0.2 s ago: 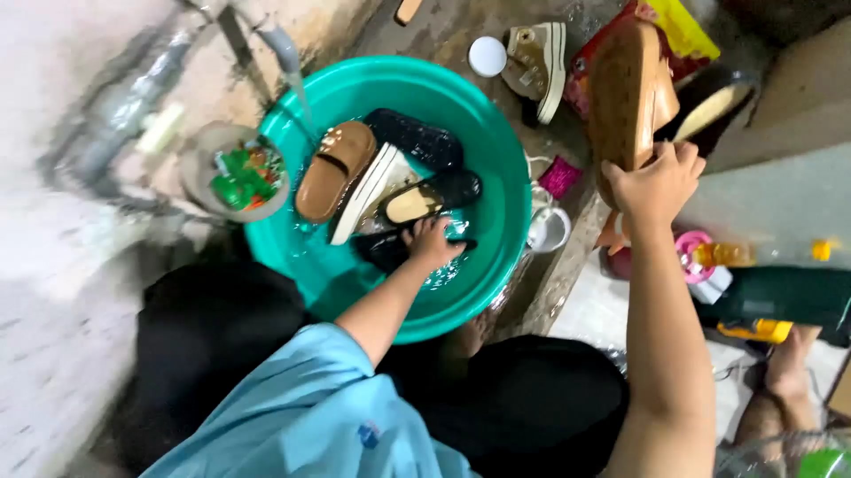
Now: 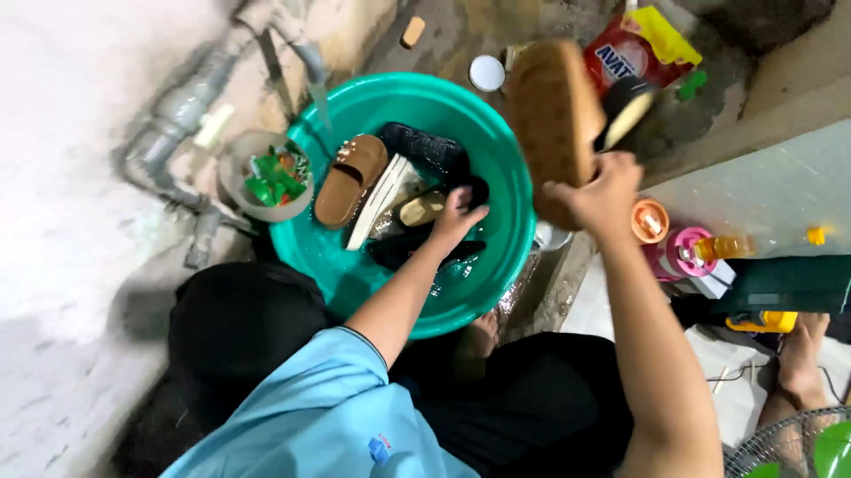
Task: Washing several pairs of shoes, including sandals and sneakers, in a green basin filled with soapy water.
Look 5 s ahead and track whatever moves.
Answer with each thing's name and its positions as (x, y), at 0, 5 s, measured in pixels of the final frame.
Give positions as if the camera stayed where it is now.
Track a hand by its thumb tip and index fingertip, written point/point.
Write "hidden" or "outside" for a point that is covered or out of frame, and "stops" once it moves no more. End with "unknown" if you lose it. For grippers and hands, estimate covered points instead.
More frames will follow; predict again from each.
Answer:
tan slide sandal with blue charm: (558, 130) (366, 159)
black loafer with cream insole: (439, 204) (437, 187)
right hand: (558, 185)/(588, 171) (605, 41)/(617, 22)

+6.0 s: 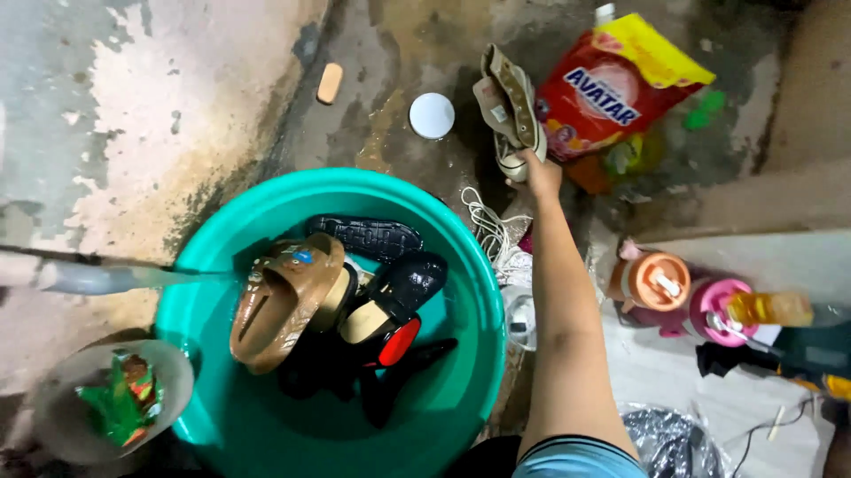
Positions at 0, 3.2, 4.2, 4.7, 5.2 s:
tan slide sandal with blue charm: (290, 300) (290, 300) (290, 300) (289, 306) (260, 357)
tan high-top sneaker: (512, 112) outside (420, 372) (435, 319) (432, 337)
black loafer with cream insole: (326, 319) (326, 319) (326, 319) (326, 319) (268, 430)
black pointed high heel: (399, 378) (399, 378) (399, 378) (399, 378) (377, 400)
left hand: (3, 458)/(5, 427) (285, 389)/(315, 350) (302, 429)/(334, 391) (305, 434)/(331, 387) outside/(296, 450)
right hand: (504, 151)/(517, 160) outside (418, 368)/(480, 351) (391, 345)/(447, 334) unknown

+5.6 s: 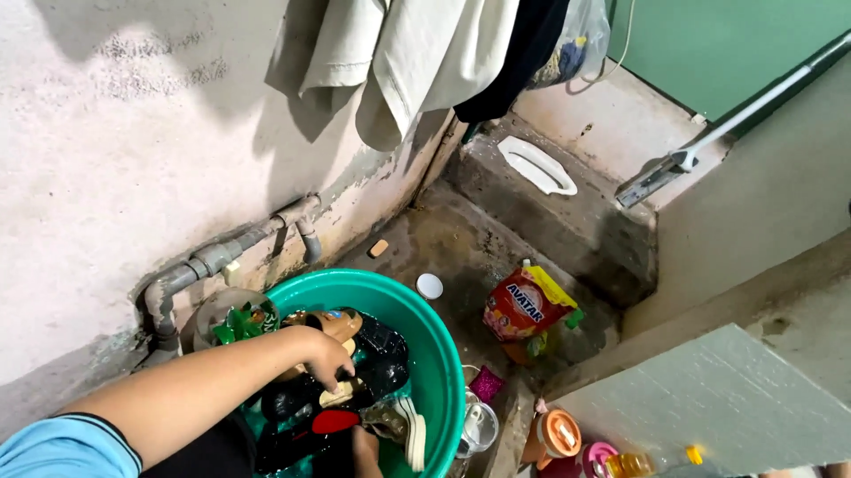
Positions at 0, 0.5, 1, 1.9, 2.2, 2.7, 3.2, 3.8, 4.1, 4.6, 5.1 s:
tan slide sandal with blue charm: (332, 328) (332, 319) (334, 324) (338, 322) (319, 304) (321, 314) (327, 317) (339, 341) (338, 346) (343, 347) (338, 343)
tan high-top sneaker: (398, 428) (384, 429) (392, 421) (398, 411) (392, 415) (392, 415) (367, 439) (360, 438) (353, 423) (371, 414) (373, 417)
black loafer with cream insole: (364, 384) (364, 384) (368, 375) (374, 377) (381, 353) (382, 354) (407, 376) (421, 375) (417, 370) (408, 344) (382, 368)
black loafer with cream insole: (299, 389) (311, 376) (321, 376) (335, 371) (354, 335) (369, 366) stops
black pointed high heel: (332, 454) (313, 451) (319, 443) stops
left hand: (338, 392)/(354, 372) (338, 386)/(354, 366) (340, 384)/(351, 361) (335, 377)/(345, 356) (330, 373)/(340, 353) (326, 373)/(319, 367) (333, 374)/(332, 364) (330, 370)/(333, 357) stops
right hand: (357, 427)/(359, 437) (287, 448)/(337, 420) (344, 388)/(351, 393) (352, 384)/(350, 386) (365, 352)/(361, 354) (389, 357)/(394, 355) (378, 416)/(395, 414) (391, 402)/(394, 414) (387, 395)/(393, 407) (397, 367)/(424, 360) (364, 404)/(370, 413)

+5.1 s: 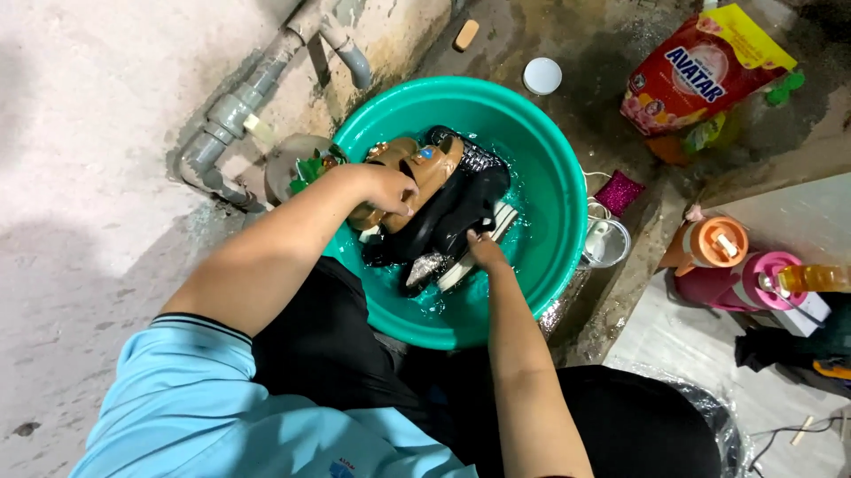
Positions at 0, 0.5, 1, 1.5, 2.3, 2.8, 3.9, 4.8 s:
tan high-top sneaker: (476, 247) (488, 262) (478, 266) (473, 268) (482, 257) (482, 262) (467, 257) (552, 215)
right hand: (470, 229)/(478, 235) (501, 238)/(507, 242) (457, 271)/(469, 253) (471, 258)/(479, 245) (497, 261)/(500, 254) (469, 268)/(488, 266) (480, 243)/(477, 245) (551, 263)/(553, 269)

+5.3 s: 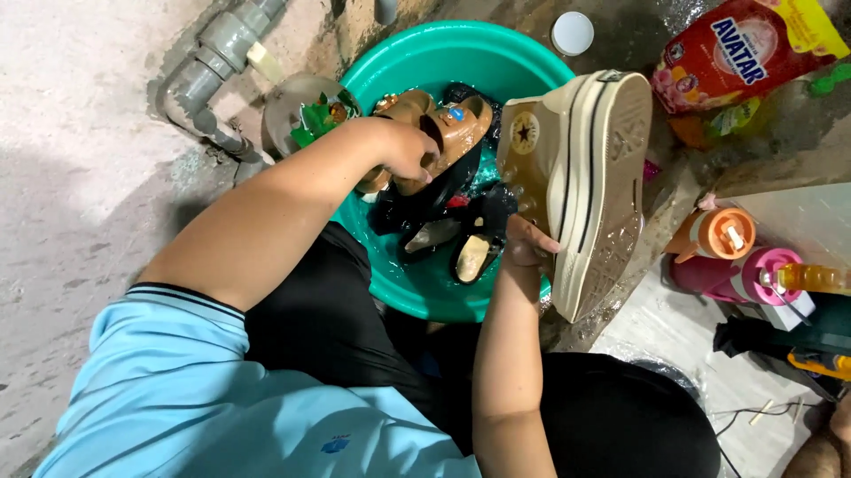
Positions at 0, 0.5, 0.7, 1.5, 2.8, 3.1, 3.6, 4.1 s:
tan slide sandal with blue charm: (449, 137) (419, 179) (419, 179) (419, 179) (419, 179) (419, 179) (433, 146) (439, 122)
tan high-top sneaker: (574, 183) (553, 180) (531, 184) (553, 108) (566, 116) (488, 192) (490, 205) (492, 189)
left hand: (431, 181)/(433, 156) (482, 149)/(494, 57) (482, 161)/(504, 64) (482, 53)/(461, 60) (493, 98)/(467, 96) (459, 89)/(424, 48) (459, 119)/(454, 83) (467, 142)/(476, 108)
right hand: (537, 212)/(535, 209) (535, 191)/(526, 177) (546, 181)/(534, 160) (572, 190)/(528, 129) (557, 160)/(567, 139) (515, 195)/(516, 186) (511, 217)/(517, 224) (443, 172)/(454, 168)

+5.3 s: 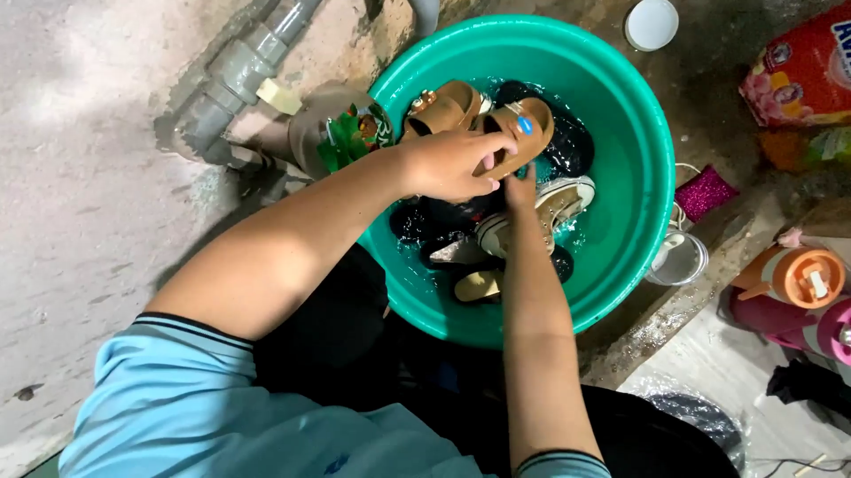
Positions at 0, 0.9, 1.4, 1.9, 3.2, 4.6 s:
tan slide sandal with blue charm: (512, 139) (508, 144) (487, 160) (500, 161) stops
black loafer with cream insole: (485, 202) (570, 204) (582, 251) stops
left hand: (493, 188)/(515, 152) (485, 179)/(504, 149) (478, 98)/(483, 85) (326, 114)/(329, 72) (321, 59)/(327, 88) (455, 85)/(445, 69)
right hand: (484, 168)/(518, 160) (572, 180)/(605, 174) (496, 131)/(511, 99) (616, 264)/(614, 229) (666, 339)/(655, 298) (616, 395)/(617, 334)

